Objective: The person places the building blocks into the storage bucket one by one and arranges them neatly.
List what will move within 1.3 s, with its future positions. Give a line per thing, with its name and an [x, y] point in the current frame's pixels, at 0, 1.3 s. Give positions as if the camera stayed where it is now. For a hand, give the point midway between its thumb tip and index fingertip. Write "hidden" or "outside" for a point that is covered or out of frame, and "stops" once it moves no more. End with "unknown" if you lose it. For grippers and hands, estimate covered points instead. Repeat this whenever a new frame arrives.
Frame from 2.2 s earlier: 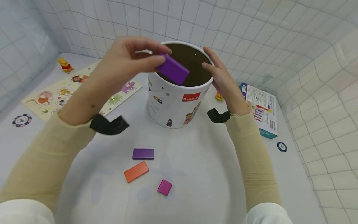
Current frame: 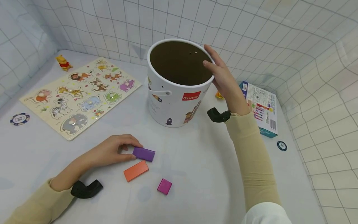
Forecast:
purple rectangular block: [144, 154] [186, 66]
left hand: [133, 152] [180, 56]

